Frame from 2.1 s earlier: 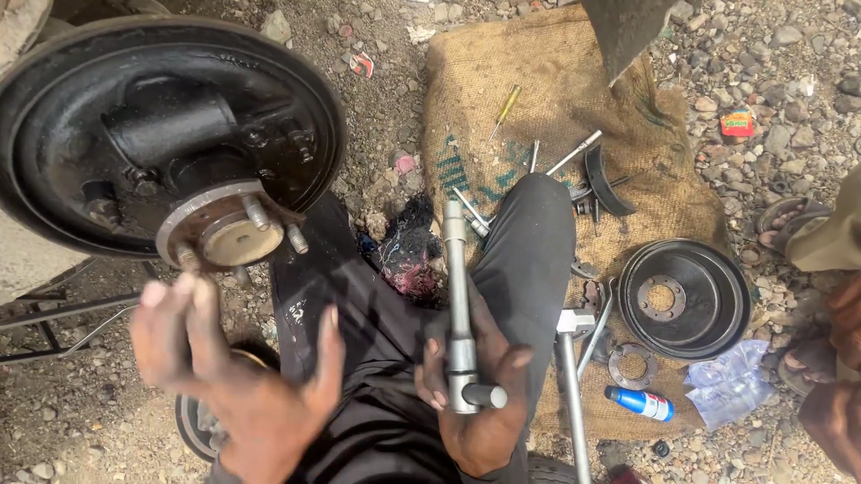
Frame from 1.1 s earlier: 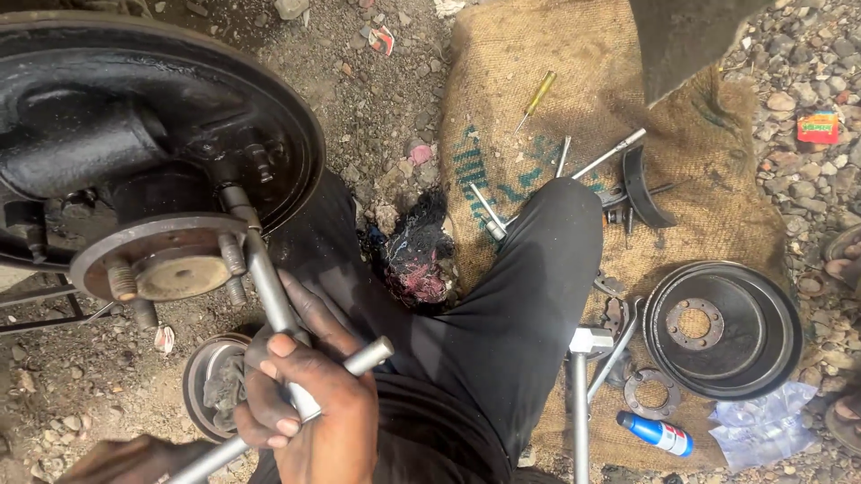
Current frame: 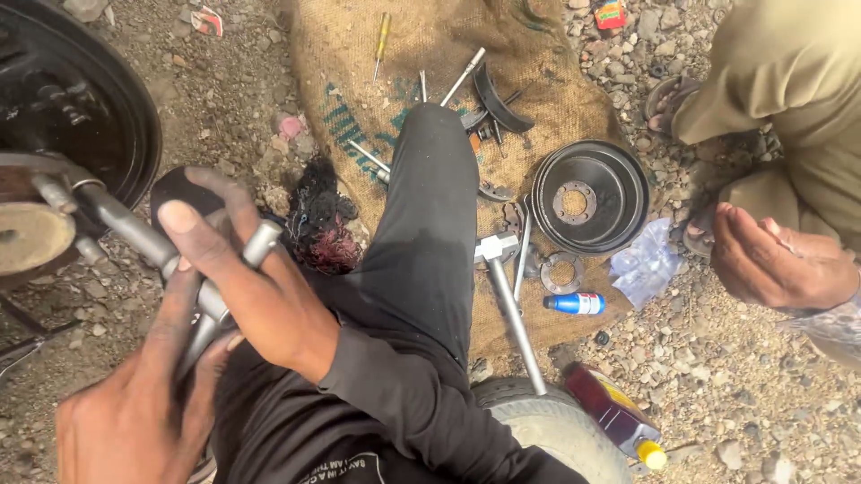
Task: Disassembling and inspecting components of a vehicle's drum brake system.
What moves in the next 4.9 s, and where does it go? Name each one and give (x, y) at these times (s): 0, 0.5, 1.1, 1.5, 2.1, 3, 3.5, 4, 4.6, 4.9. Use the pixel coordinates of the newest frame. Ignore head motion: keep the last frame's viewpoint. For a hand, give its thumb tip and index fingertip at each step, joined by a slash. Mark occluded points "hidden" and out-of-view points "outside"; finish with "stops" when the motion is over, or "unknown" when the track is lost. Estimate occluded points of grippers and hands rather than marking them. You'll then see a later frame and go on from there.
steel T-handle socket wrench: (188, 276) (210, 270) (235, 293) (228, 283) (218, 300) (206, 329) (121, 292) (204, 314) (288, 319) (246, 296)
steel sledge hammer: (509, 296) (506, 248) (364, 345) (354, 376) (365, 329) (444, 360) (431, 389) (297, 298) (431, 204) (521, 214)
chrome socket: (85, 188) (101, 184) (146, 231) (123, 222) (98, 222) (180, 203) (59, 148) (161, 224) (262, 212) (106, 216)
left hand: (220, 347)/(180, 262) (219, 327)/(169, 321) (217, 347)/(185, 346) (212, 334)/(180, 330) (220, 336)/(192, 318) (200, 341)/(166, 294) (70, 329)/(68, 268) (205, 335)/(148, 282) (255, 326)/(306, 300) (235, 315)/(283, 278)
right hand: (201, 212)/(190, 179) (496, 272)/(527, 259) (380, 359)/(379, 329) (344, 365)/(354, 337) (353, 352)/(367, 340) (435, 380)/(436, 373) (392, 380)/(407, 338) (200, 285)/(196, 259) (348, 258)/(353, 265) (437, 221)/(416, 213)

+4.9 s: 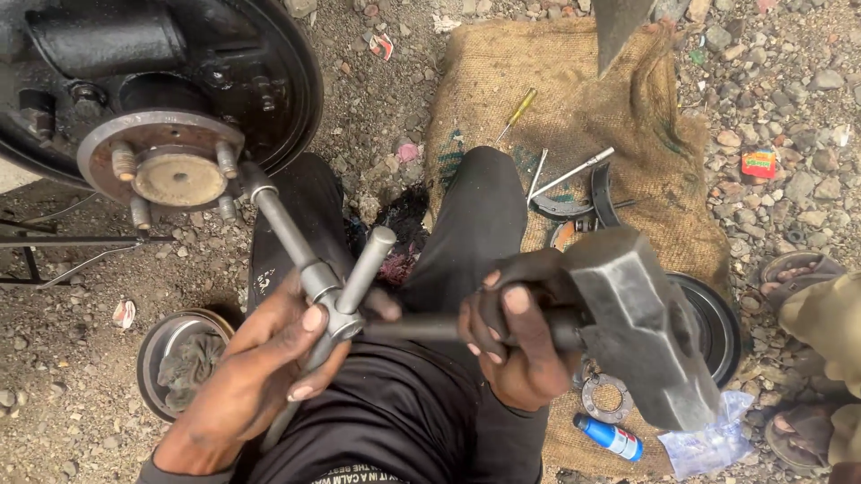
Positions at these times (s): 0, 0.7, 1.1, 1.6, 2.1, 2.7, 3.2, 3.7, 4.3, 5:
steel T-handle socket wrench: (323, 289) (307, 263) (304, 259) (280, 252) (289, 241) (262, 248) (248, 248) (232, 242) (211, 246) (298, 265)
steel sledge hammer: (605, 327) (598, 381) (566, 374) (503, 412) (348, 367) (374, 452) (499, 319) (505, 355) (522, 355) (522, 355)
chrome socket: (254, 181) (270, 136) (267, 145) (249, 148) (249, 163) (210, 151) (193, 147) (178, 122) (171, 148) (247, 122)
left hand: (310, 303)/(357, 284) (297, 275)/(345, 249) (290, 279)/(343, 241) (264, 266)/(322, 246) (256, 226)/(326, 207) (227, 215)/(301, 201) (208, 205)/(290, 206) (199, 202)/(269, 209) (165, 292)/(165, 211) (254, 374)/(250, 335)
right hand: (519, 297)/(501, 280) (506, 345)/(489, 357) (470, 334)/(466, 353) (420, 375)/(441, 379) (348, 360)/(372, 323) (363, 399)/(387, 367) (487, 332)/(502, 329) (515, 338)/(525, 337) (153, 256)/(183, 205) (294, 200)/(287, 242)

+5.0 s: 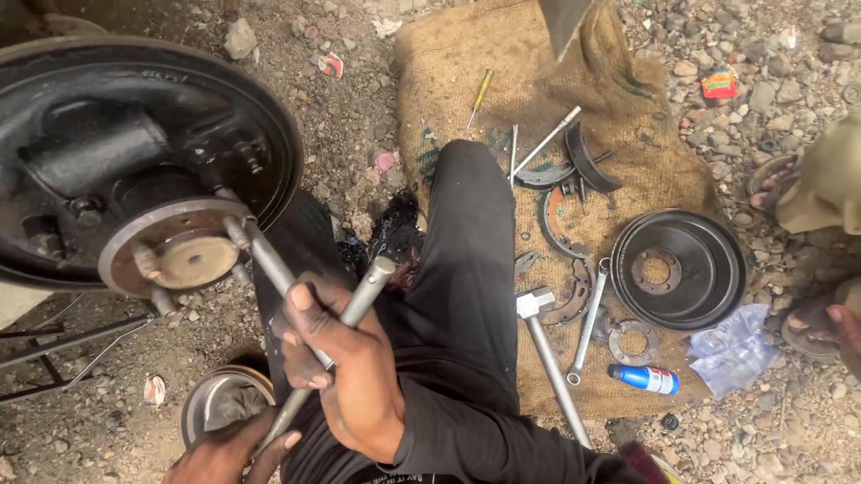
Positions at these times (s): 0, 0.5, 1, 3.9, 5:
steel T-handle socket wrench: (316, 329) (355, 334) (363, 311) (346, 305) (580, 309)
chrome socket: (245, 226) (306, 222) (292, 189) (275, 235) hidden
left hand: (297, 440)/(282, 401) (348, 424)/(348, 391) unknown
right hand: (308, 287)/(310, 328) (351, 324)/(363, 365) (364, 265)/(366, 315) (278, 300)/(293, 299) (568, 320)/(581, 309)

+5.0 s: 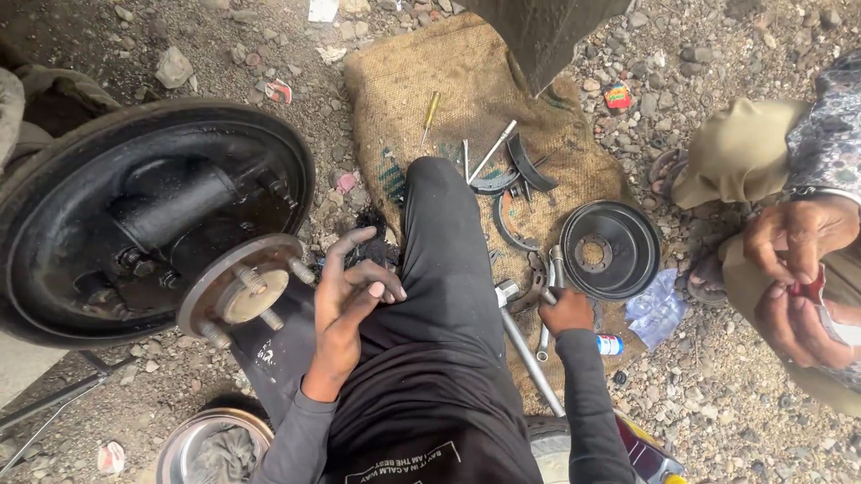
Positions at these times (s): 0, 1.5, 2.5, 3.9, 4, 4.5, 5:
steel T-handle socket wrench: (549, 289) (432, 319) (562, 300) (570, 349) stops
chrome socket: hidden (409, 263) (425, 254) hidden hidden (503, 314) (477, 319)
pink thread rag: hidden hidden hidden hidden hidden (334, 310) (410, 341)
left hand: (377, 283)/(368, 229) (411, 219)/(400, 252) (436, 227)/(436, 237) (359, 266)/(349, 262) (352, 262)/(340, 260) (281, 307)/(288, 289) (400, 352)/(402, 293)
right hand: (542, 299)/(550, 289) (412, 323)/(413, 319) (513, 323)/(517, 315) (451, 218)/(454, 210) (456, 218)/(460, 216) (499, 330)/(502, 305) (471, 338)/(468, 312)

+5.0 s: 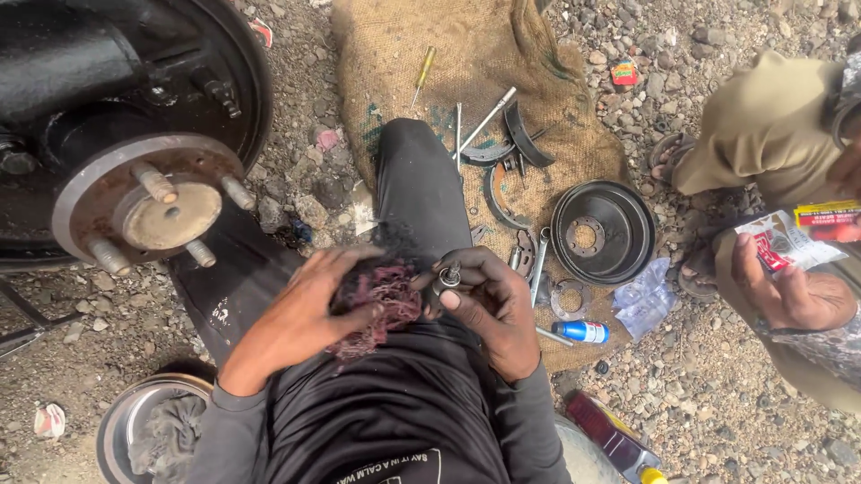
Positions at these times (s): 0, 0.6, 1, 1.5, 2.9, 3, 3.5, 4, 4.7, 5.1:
steel T-handle socket wrench: (552, 336) (552, 336) (552, 336) (552, 336) (552, 336) (552, 336) (552, 336) (552, 336) (515, 292) (514, 294)
chrome socket: (449, 277) (397, 294) (373, 296) (372, 297) (270, 300) (280, 299) (302, 310) (324, 321) (335, 314) (365, 319)
pink thread rag: (377, 298) (326, 171) stops
left hand: (366, 312)/(372, 250) (416, 307)/(401, 275) (390, 309)/(383, 270) (393, 315)/(376, 275) (229, 312)/(299, 291) (239, 315)/(312, 295) (310, 274)/(319, 342) (299, 257)/(293, 318) (373, 278)/(347, 303) (414, 278)/(376, 307)
right hand: (443, 297)/(441, 270) (429, 297)/(420, 276) (410, 307)/(413, 283) (416, 289)/(411, 272) (325, 344)/(327, 305) (316, 342)/(324, 305) (328, 344)/(329, 347) (327, 327)/(328, 324) (488, 318)/(497, 285) (488, 310)/(502, 282)

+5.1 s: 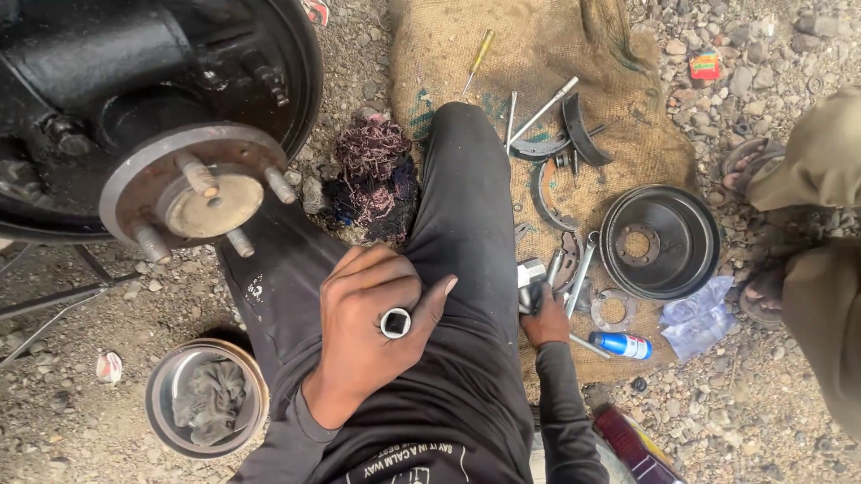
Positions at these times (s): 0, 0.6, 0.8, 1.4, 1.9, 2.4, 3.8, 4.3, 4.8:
steel T-handle socket wrench: (553, 302) (554, 291) (553, 307) (562, 294) (597, 331) (663, 421) stops
chrome socket: (396, 323) (399, 328) (407, 340) (345, 318) (304, 297) (399, 354) (412, 236) hidden hidden
green-handled screwdriver: (511, 124) (511, 124) (511, 124) (511, 124) (511, 124) (525, 156) (527, 160) (541, 307) outside
left hand: (450, 286)/(407, 311) (461, 281)/(422, 307) (468, 289)/(430, 314) (409, 278)/(378, 310) (364, 260)/(352, 296) (449, 302)/(419, 319) (459, 253)/(449, 246) (500, 250)/(512, 216) (586, 249)/(582, 253)
right hand: (522, 312)/(540, 285) (500, 290)/(534, 290) (499, 288)/(534, 289) (529, 314)/(543, 287) (544, 325)/(553, 312) (504, 191)/(518, 188) (434, 166)/(504, 148) (466, 299)/(510, 260) (644, 242)/(650, 251)

